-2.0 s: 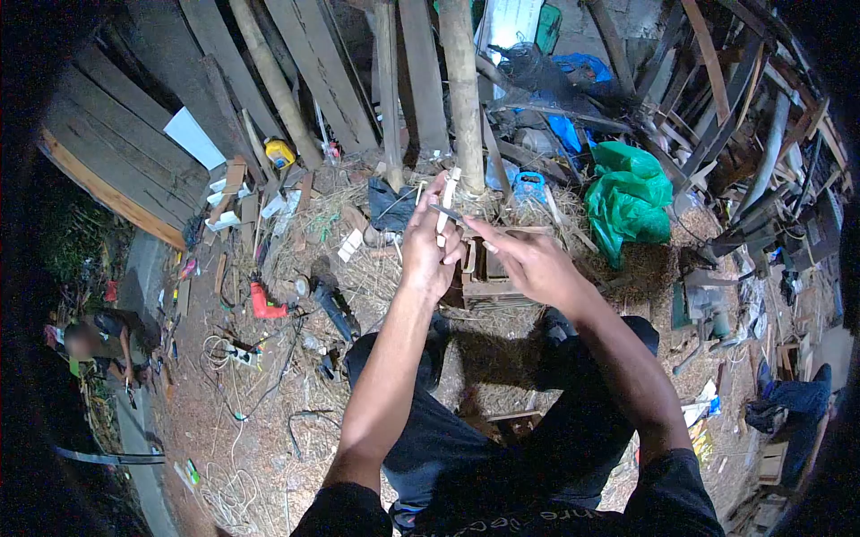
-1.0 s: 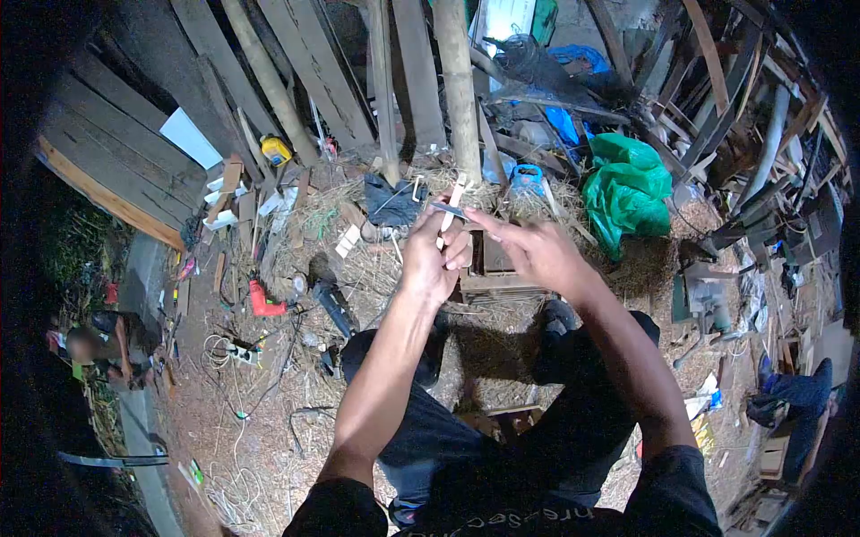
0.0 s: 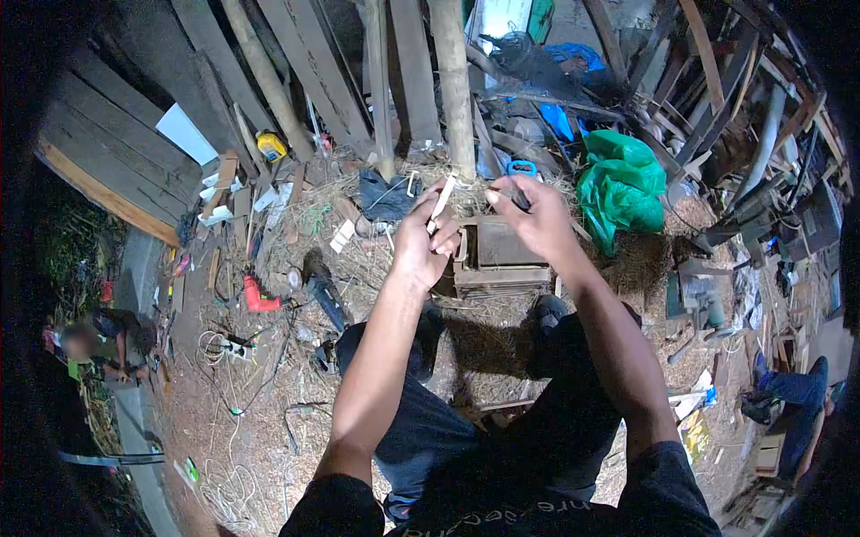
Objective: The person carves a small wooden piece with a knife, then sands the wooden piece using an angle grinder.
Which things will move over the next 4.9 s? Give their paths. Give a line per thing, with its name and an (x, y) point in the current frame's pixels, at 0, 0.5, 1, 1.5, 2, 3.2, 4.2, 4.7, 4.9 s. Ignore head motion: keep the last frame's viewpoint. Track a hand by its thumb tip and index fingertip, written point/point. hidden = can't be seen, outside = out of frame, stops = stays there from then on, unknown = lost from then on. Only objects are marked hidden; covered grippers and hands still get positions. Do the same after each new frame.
small pale carved wooden piece: (442, 200) (469, 209) (428, 188) (451, 193) (482, 205) (453, 208) (445, 209) (447, 195) (443, 199)
knife with dark handle: (508, 187) (505, 180) (507, 173) (513, 174) (526, 172) (482, 188) (467, 200) (482, 179) (475, 181)
left hand: (435, 197)/(446, 181) (473, 216)/(466, 189) (420, 188)/(424, 184) (443, 194)/(444, 193) (463, 208)/(470, 195) (449, 197)/(462, 187) (428, 194)/(454, 198) (431, 187)/(460, 175) (429, 191)/(459, 178)
right hand: (492, 201)/(496, 186) (480, 186)/(483, 195) (487, 192)/(490, 204) (491, 189)/(494, 208) (511, 183)/(511, 198) (488, 200)/(496, 206) (468, 217)/(468, 225) (492, 194)/(494, 188) (489, 199)/(490, 195)

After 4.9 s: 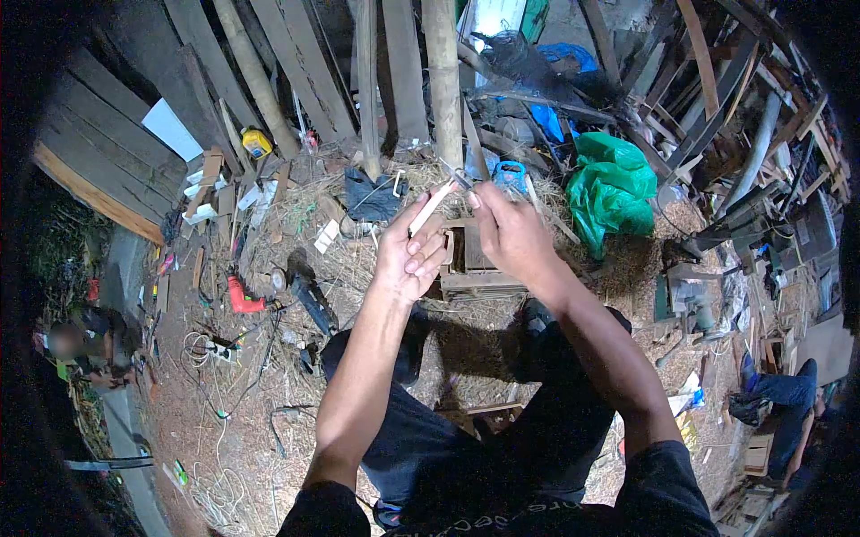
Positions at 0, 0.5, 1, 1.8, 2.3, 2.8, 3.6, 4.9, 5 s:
knife with dark handle: (466, 188) (455, 204) (469, 191) (467, 200) (475, 184) (464, 210) (464, 206) (472, 204) (492, 184)
left hand: (418, 198)/(449, 185) (412, 201)/(438, 195) (424, 195)/(451, 189) (418, 189)/(441, 185) (429, 183)/(453, 178) (429, 194)/(449, 192) (434, 199)/(451, 194) (419, 191)/(451, 186) (411, 187)/(445, 176)
right hand: (481, 207)/(481, 203) (464, 219)/(466, 219) (481, 207)/(481, 203) (481, 205)/(476, 217) (481, 198)/(481, 201) (465, 229)/(473, 248) (468, 218)/(475, 233) (474, 212)/(477, 245) (490, 197)/(479, 225)

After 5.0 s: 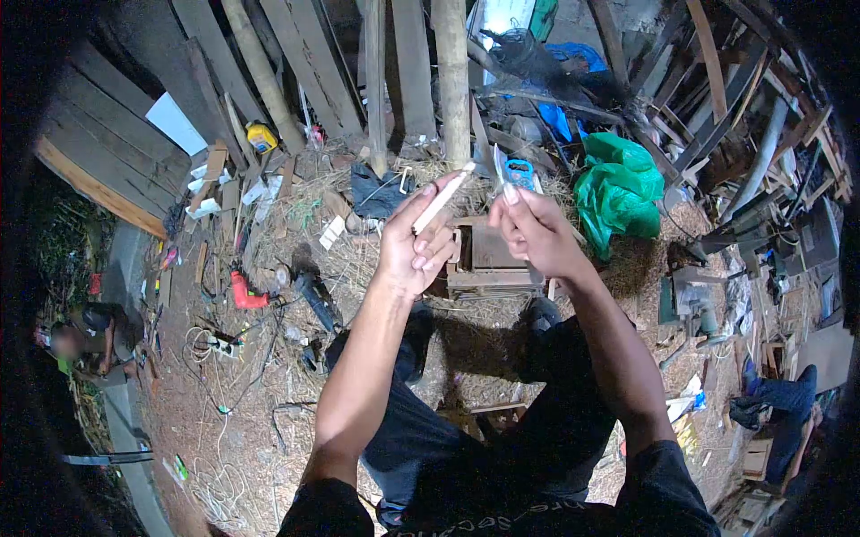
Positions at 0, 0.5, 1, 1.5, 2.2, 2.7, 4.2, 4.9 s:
small pale carved wooden piece: (443, 197) (447, 199) (462, 205) (476, 199) (469, 202) (462, 209) (444, 172) (457, 186)
knife with dark handle: (507, 184) (497, 191) (490, 194) (487, 192) (495, 188) (481, 206) (499, 222) (491, 214)
left hand: (424, 185)/(460, 175) (428, 191)/(467, 179) (447, 197)/(475, 198) (462, 203)/(478, 199) (455, 194)/(481, 200) (446, 199)/(461, 214) (444, 179)/(461, 178) (467, 201)/(472, 181)
right hand: (505, 198)/(493, 225) (508, 206)/(503, 200) (499, 210)/(497, 203) (497, 204)/(496, 205) (504, 205)/(506, 200) (485, 215)/(484, 217) (506, 229)/(498, 217) (502, 232)/(520, 237)

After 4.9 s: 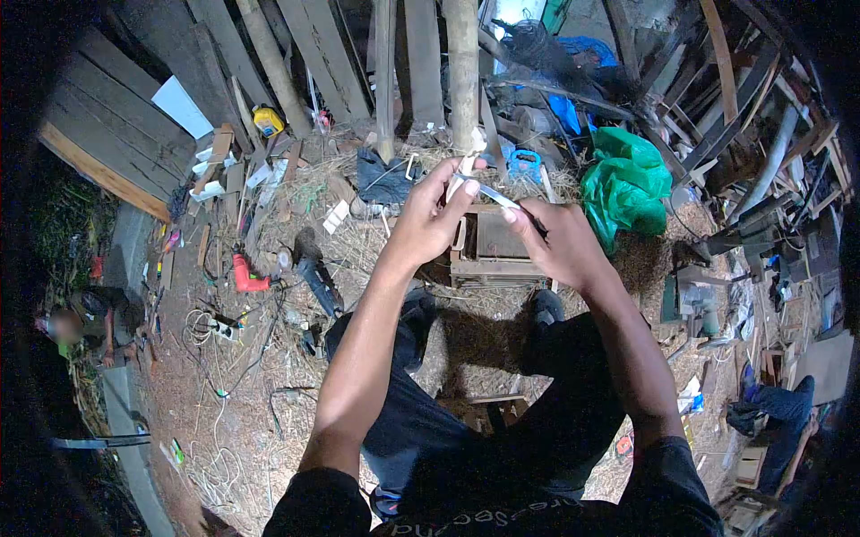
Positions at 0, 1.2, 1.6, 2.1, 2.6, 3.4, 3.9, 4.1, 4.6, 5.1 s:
small pale carved wooden piece: (465, 168) (465, 184) (471, 191) (473, 188) (461, 175) (461, 175) (464, 179) (463, 179) (469, 187) (473, 188)
left hand: (475, 184)/(481, 164) (487, 206)/(478, 207) (488, 219)/(478, 216) (490, 203)/(482, 206) (483, 200)/(481, 200) (486, 199)/(484, 202) (488, 199)/(486, 199) (487, 202)/(485, 198) (485, 204)/(478, 204) (493, 204)/(491, 210)

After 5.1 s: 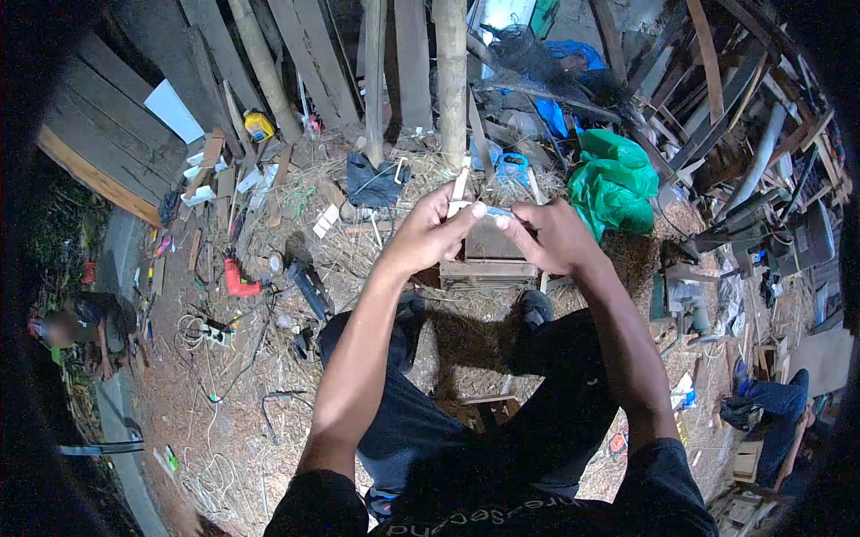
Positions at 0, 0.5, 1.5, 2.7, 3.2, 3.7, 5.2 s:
small pale carved wooden piece: (460, 188) (464, 192) (470, 200) (477, 204) (453, 186) (469, 181) (486, 193)
knife with dark handle: (494, 211) (490, 210) (499, 206) (505, 208) (548, 169) (480, 206) (494, 199)
left hand: (479, 203)/(477, 209) (476, 208)/(480, 216) (486, 210)/(487, 224) (492, 213)/(485, 226) (450, 186)/(471, 200) (471, 199)/(474, 214) (483, 211)/(489, 225)
right hand: (502, 224)/(526, 230) (494, 224)/(520, 230) (503, 220)/(521, 224) (513, 222)/(529, 220) (547, 196)/(556, 200) (489, 213)/(498, 212) (507, 201)/(509, 197)

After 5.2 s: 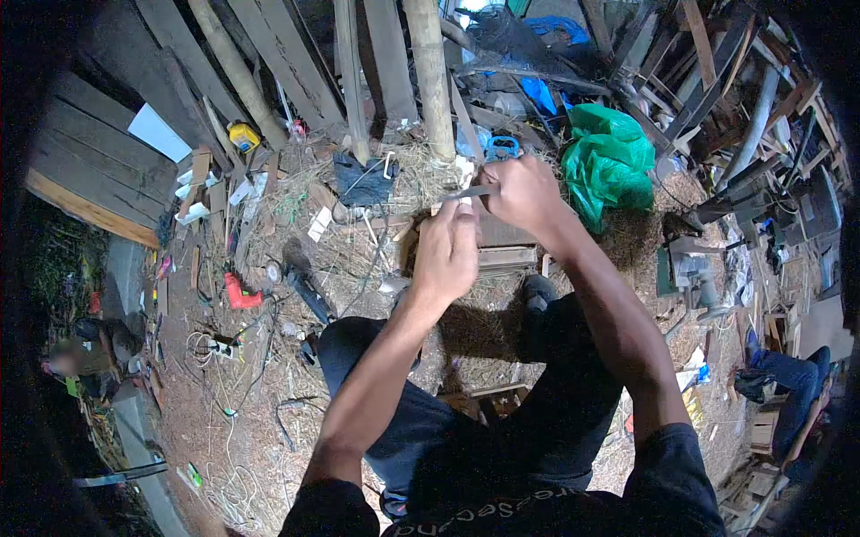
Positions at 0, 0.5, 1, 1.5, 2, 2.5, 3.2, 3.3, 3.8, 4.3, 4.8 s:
small pale carved wooden piece: (465, 187) (462, 187) (463, 187) (469, 192) (464, 183) (401, 168) (391, 156) (385, 158) (405, 158) (400, 168) (391, 176)
knife with dark handle: (478, 191) (466, 202) (465, 201) (475, 196) (471, 190) (526, 174) (512, 130) (519, 122) (505, 127) (476, 158) (447, 182)
left hand: (463, 207)/(473, 220) (461, 205)/(459, 214) (461, 205)/(460, 212) (467, 210)/(470, 218) (461, 202)/(468, 212) (391, 167)/(422, 176) (396, 163)/(408, 151) (395, 159)/(402, 144) (401, 163)/(404, 130) (390, 165)/(399, 120) (378, 152)/(395, 134)
right hand: (492, 191)/(494, 187) (480, 199)/(488, 196) (484, 203)/(489, 197) (486, 199)/(493, 195) (485, 188)/(491, 185) (525, 193)/(533, 190) (514, 141)/(499, 153) (529, 134)/(504, 147) (516, 140)/(495, 134) (477, 177)/(479, 154) (458, 198)/(439, 162)

